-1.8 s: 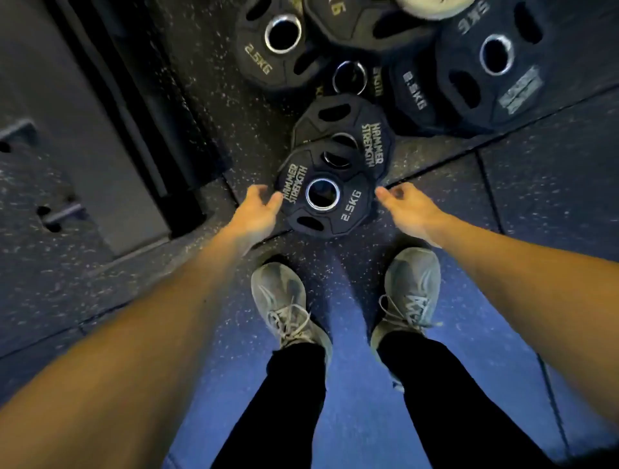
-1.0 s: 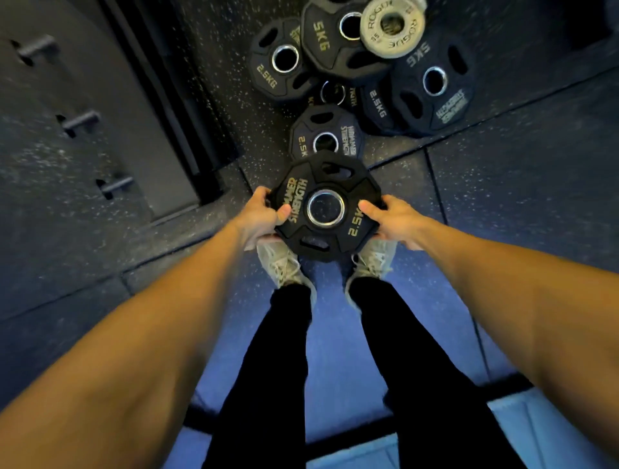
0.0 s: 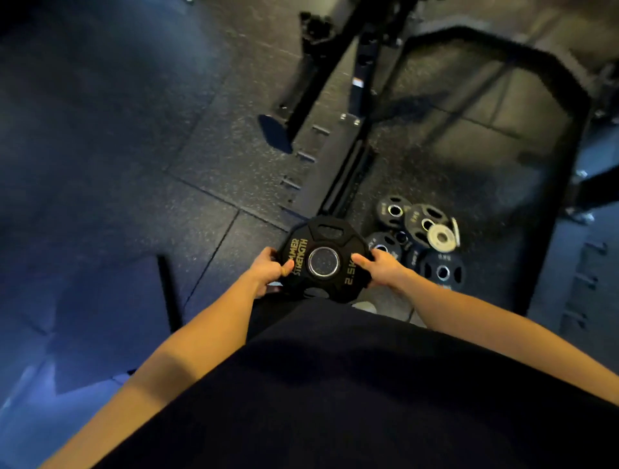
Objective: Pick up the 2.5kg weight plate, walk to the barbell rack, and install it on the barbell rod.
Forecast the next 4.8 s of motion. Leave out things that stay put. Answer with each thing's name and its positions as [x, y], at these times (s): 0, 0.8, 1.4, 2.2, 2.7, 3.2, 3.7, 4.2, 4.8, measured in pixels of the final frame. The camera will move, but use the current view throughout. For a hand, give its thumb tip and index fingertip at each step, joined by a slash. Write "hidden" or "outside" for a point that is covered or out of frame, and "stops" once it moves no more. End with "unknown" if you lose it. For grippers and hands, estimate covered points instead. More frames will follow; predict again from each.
black 2.5 kg weight plate: [324, 261] [149, 230] [97, 97] outside outside outside outside outside outside
left hand: [293, 262]/[284, 256] [115, 235]/[108, 236] [68, 98]/[67, 103] outside outside outside outside outside outside
right hand: [351, 254]/[361, 259] [169, 215]/[200, 213] [115, 82]/[129, 94] outside outside outside outside outside outside

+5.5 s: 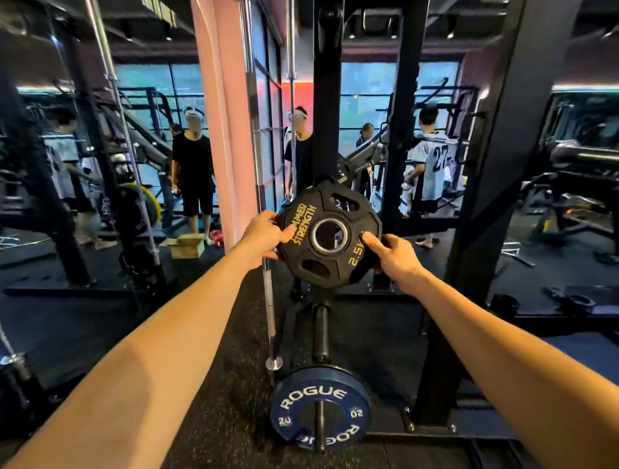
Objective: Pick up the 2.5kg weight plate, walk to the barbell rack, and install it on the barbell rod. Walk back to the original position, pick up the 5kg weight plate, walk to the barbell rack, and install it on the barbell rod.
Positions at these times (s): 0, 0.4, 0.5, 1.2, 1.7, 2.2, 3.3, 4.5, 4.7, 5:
black 2.5 kg weight plate: [330, 236] [329, 200] [329, 198] [326, 189] [325, 183] [325, 181] hidden hidden hidden hidden
left hand: [295, 227]/[287, 221] [297, 197]/[289, 190] [297, 198]/[290, 191] [301, 188]/[297, 181] [303, 184]/[299, 177] [306, 226]/[294, 215] outside outside outside outside
right hand: [364, 231]/[368, 249] [360, 195]/[365, 211] [358, 195]/[364, 210] [348, 191]/[353, 198] [345, 188]/[349, 192] [339, 221]/[350, 220] outside outside outside outside

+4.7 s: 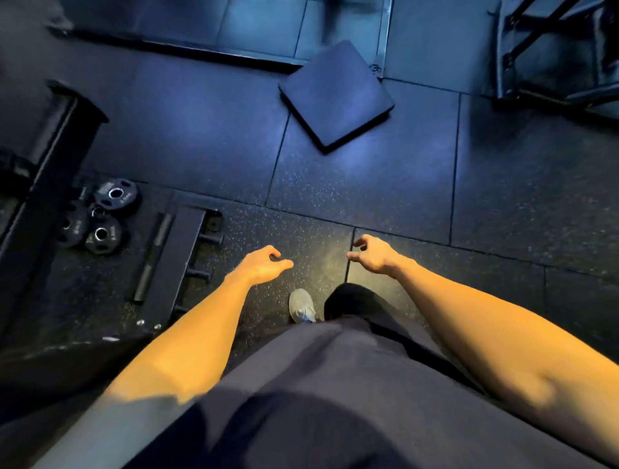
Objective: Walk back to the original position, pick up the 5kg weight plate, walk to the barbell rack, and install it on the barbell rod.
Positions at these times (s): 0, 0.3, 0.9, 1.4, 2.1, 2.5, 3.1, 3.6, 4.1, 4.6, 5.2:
black 2.5 kg weight plate: [116, 193] [116, 193] [116, 193] [116, 193] [116, 193] [116, 193] [116, 193] [122, 193] [95, 166] [8, 104] outside
left hand: [292, 260]/[281, 256] [282, 177]/[272, 181] [231, 41]/[222, 57] outside/[135, 10] [31, 13]/[44, 28] [2, 67]/[19, 82] [78, 180]/[92, 184] [117, 202]/[126, 209] [90, 177]/[98, 180] [1, 118]/[15, 126] outside
right hand: [347, 255]/[356, 245] [330, 179]/[340, 175] [276, 25]/[282, 27] outside outside outside [70, 144]/[74, 144] [105, 185]/[117, 184] [77, 159]/[94, 159] outside/[6, 97] outside

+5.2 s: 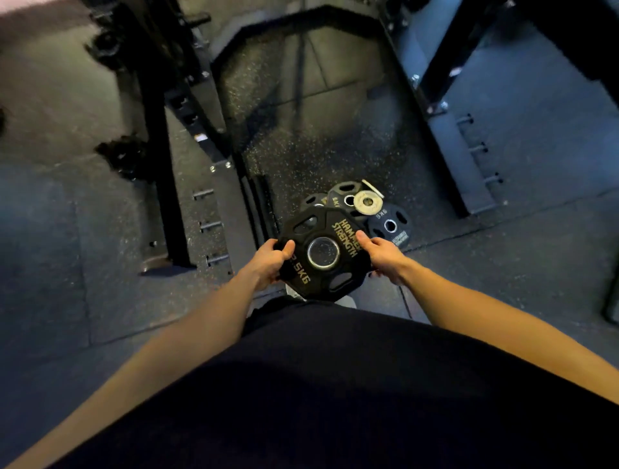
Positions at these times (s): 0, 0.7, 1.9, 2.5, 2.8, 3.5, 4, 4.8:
black 2.5 kg weight plate: [323, 253] [222, 372] outside outside outside outside outside outside
left hand: [292, 240]/[290, 245] [189, 399]/[195, 397] outside outside outside outside outside outside
right hand: [356, 231]/[358, 251] [214, 331]/[237, 335] outside outside outside outside outside outside

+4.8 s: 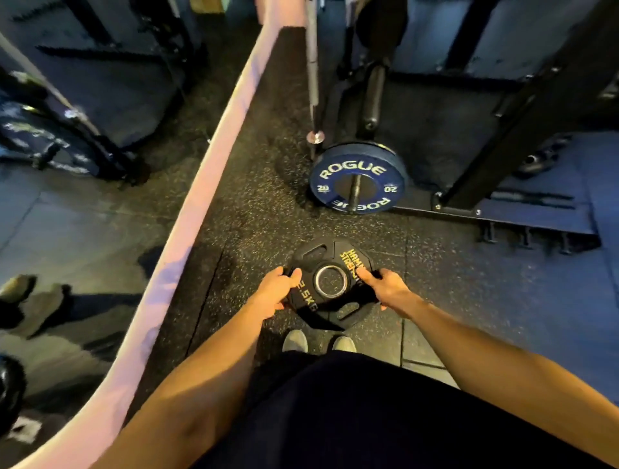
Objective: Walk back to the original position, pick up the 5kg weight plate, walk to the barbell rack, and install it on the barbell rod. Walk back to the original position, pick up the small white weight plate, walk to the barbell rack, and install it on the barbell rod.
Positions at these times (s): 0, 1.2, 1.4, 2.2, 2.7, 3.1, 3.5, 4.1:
black 2.5 kg weight plate: [331, 282] outside outside outside outside outside outside hidden
left hand: [300, 270]/[290, 271] outside outside outside outside outside [390, 49]/[378, 48] [370, 250]/[363, 246]
right hand: [357, 267]/[366, 283] outside outside outside outside outside [444, 20]/[452, 43] [401, 264]/[404, 277]

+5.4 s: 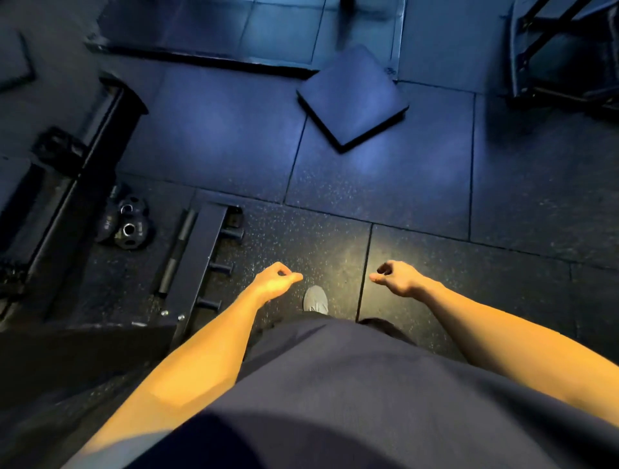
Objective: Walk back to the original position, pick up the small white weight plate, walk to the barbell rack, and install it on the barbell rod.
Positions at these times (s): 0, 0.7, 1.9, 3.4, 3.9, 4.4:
small white Rogue weight plate: hidden hidden [87, 200] [87, 200] [87, 203] [50, 179]
left hand: [302, 271]/[293, 275] [264, 86]/[258, 95] [85, 12]/[88, 30] [59, 193]/[68, 200] [92, 208]/[91, 212] [57, 184]/[55, 190]
right hand: [368, 273]/[379, 272] [325, 80]/[335, 92] outside [44, 173]/[50, 174] [84, 194]/[84, 196] [47, 167]/[46, 171]

